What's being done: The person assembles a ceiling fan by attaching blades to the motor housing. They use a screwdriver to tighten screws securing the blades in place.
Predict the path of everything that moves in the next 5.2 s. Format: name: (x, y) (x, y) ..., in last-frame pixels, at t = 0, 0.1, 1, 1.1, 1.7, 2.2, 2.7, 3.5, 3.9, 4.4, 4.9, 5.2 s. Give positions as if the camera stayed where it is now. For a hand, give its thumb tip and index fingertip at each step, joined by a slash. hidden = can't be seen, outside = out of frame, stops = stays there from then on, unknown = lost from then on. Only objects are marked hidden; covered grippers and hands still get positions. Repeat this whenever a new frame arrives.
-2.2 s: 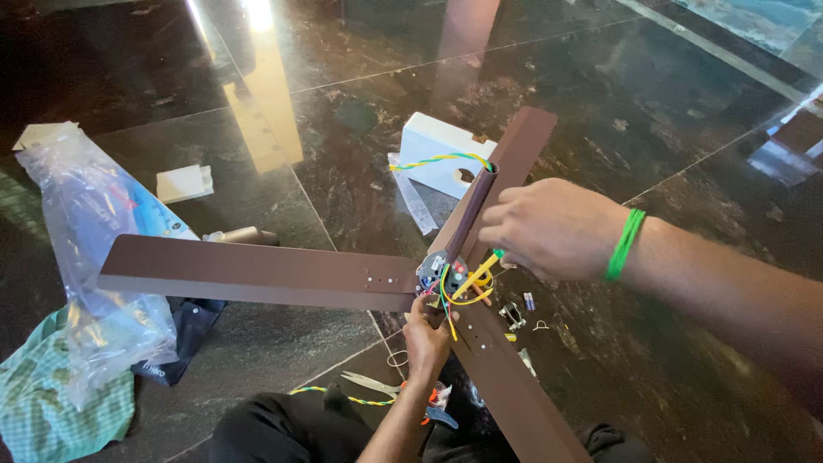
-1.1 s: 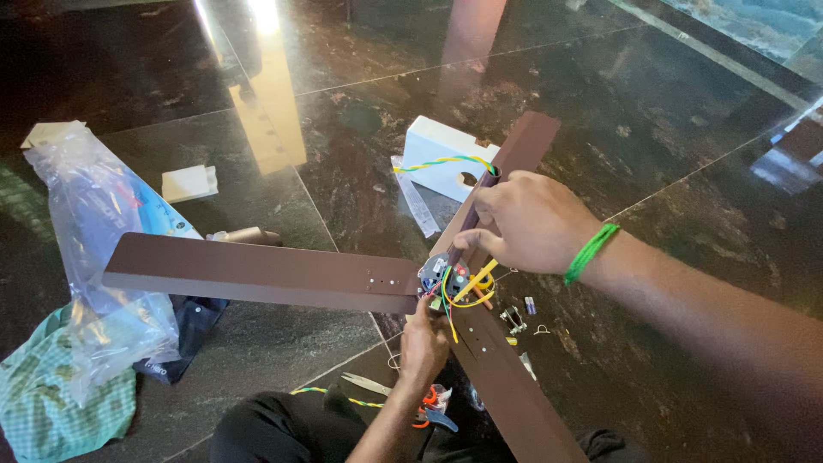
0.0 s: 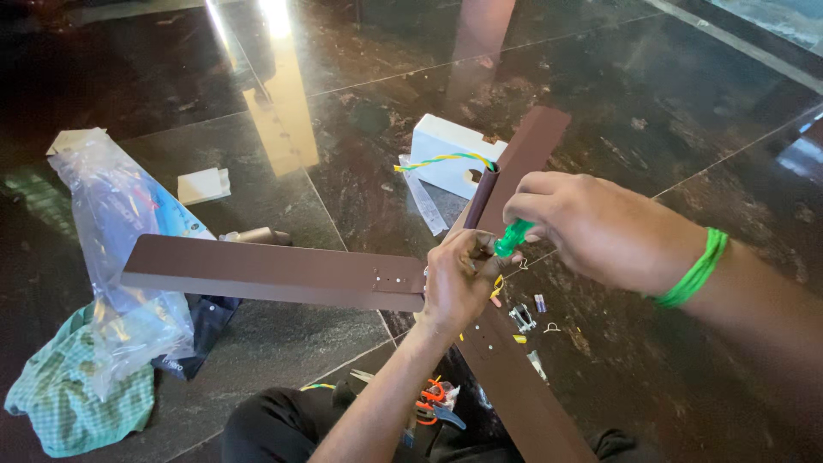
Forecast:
green and yellow screwdriver: (502, 248) (500, 250) (505, 263) (504, 259) (501, 247) (496, 250) (497, 252) (493, 254) (494, 266) (471, 271) (485, 263) (484, 261)
left hand: (504, 255)/(496, 245) (503, 255)/(501, 241) (515, 284)/(510, 261) (511, 271)/(498, 261) (492, 260)/(493, 254) (487, 260)/(496, 248) (490, 264)/(489, 255) (498, 266)/(493, 262) (465, 316)/(438, 254) (436, 319)/(424, 240) (439, 315)/(430, 263) (441, 321)/(430, 241)
right hand: (537, 240)/(511, 220) (538, 236)/(528, 219) (516, 223)/(555, 237) (512, 236)/(535, 225) (494, 237)/(534, 212) (502, 241)/(510, 190) (499, 246)/(505, 198) (518, 253)/(507, 244) (521, 257)/(524, 251) (498, 249)/(508, 241) (511, 254)/(513, 237) (500, 253)/(491, 234)

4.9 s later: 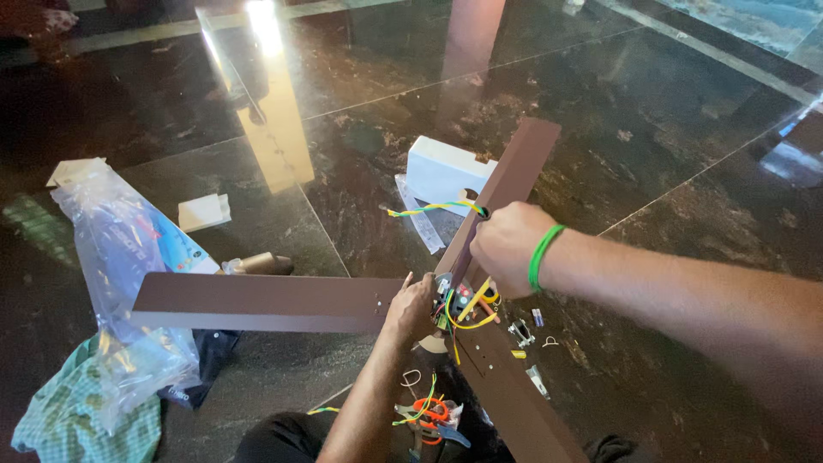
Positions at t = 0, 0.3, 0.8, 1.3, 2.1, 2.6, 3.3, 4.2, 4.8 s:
green and yellow screwdriver: (484, 287) (483, 284) (484, 286) (486, 285) (487, 273) (492, 271) (492, 279) (504, 294) (493, 293)
left hand: (441, 337)/(429, 285) (444, 342)/(428, 263) (449, 320)/(431, 259) (455, 287)/(461, 268) (458, 284)/(465, 258) (452, 287)/(465, 251) (460, 288)/(464, 255) (464, 278)/(468, 269) (465, 278)/(468, 264)
right hand: (508, 277)/(509, 259) (497, 276)/(488, 258) (496, 272)/(492, 263) (499, 278)/(481, 259) (472, 255)/(490, 243) (466, 230)/(483, 228) (463, 223)/(481, 222) (525, 232)/(529, 276) (521, 215)/(508, 260)

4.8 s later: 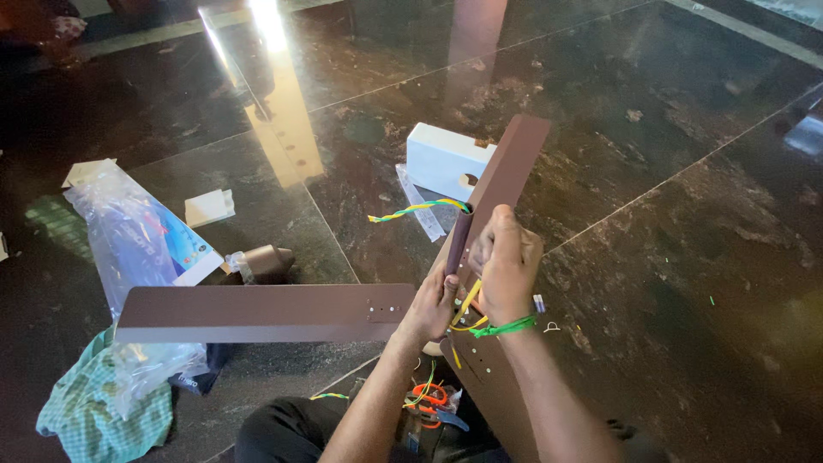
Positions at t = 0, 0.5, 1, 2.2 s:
green and yellow screwdriver: (475, 291) (463, 303) (463, 296) (462, 285)
left hand: (455, 273)/(461, 258) (457, 294)/(461, 283) (433, 323)/(407, 296) (408, 306)/(430, 296)
right hand: (502, 211)/(491, 256) (457, 250)/(489, 284) (452, 240)/(489, 270) (462, 229)/(494, 259)

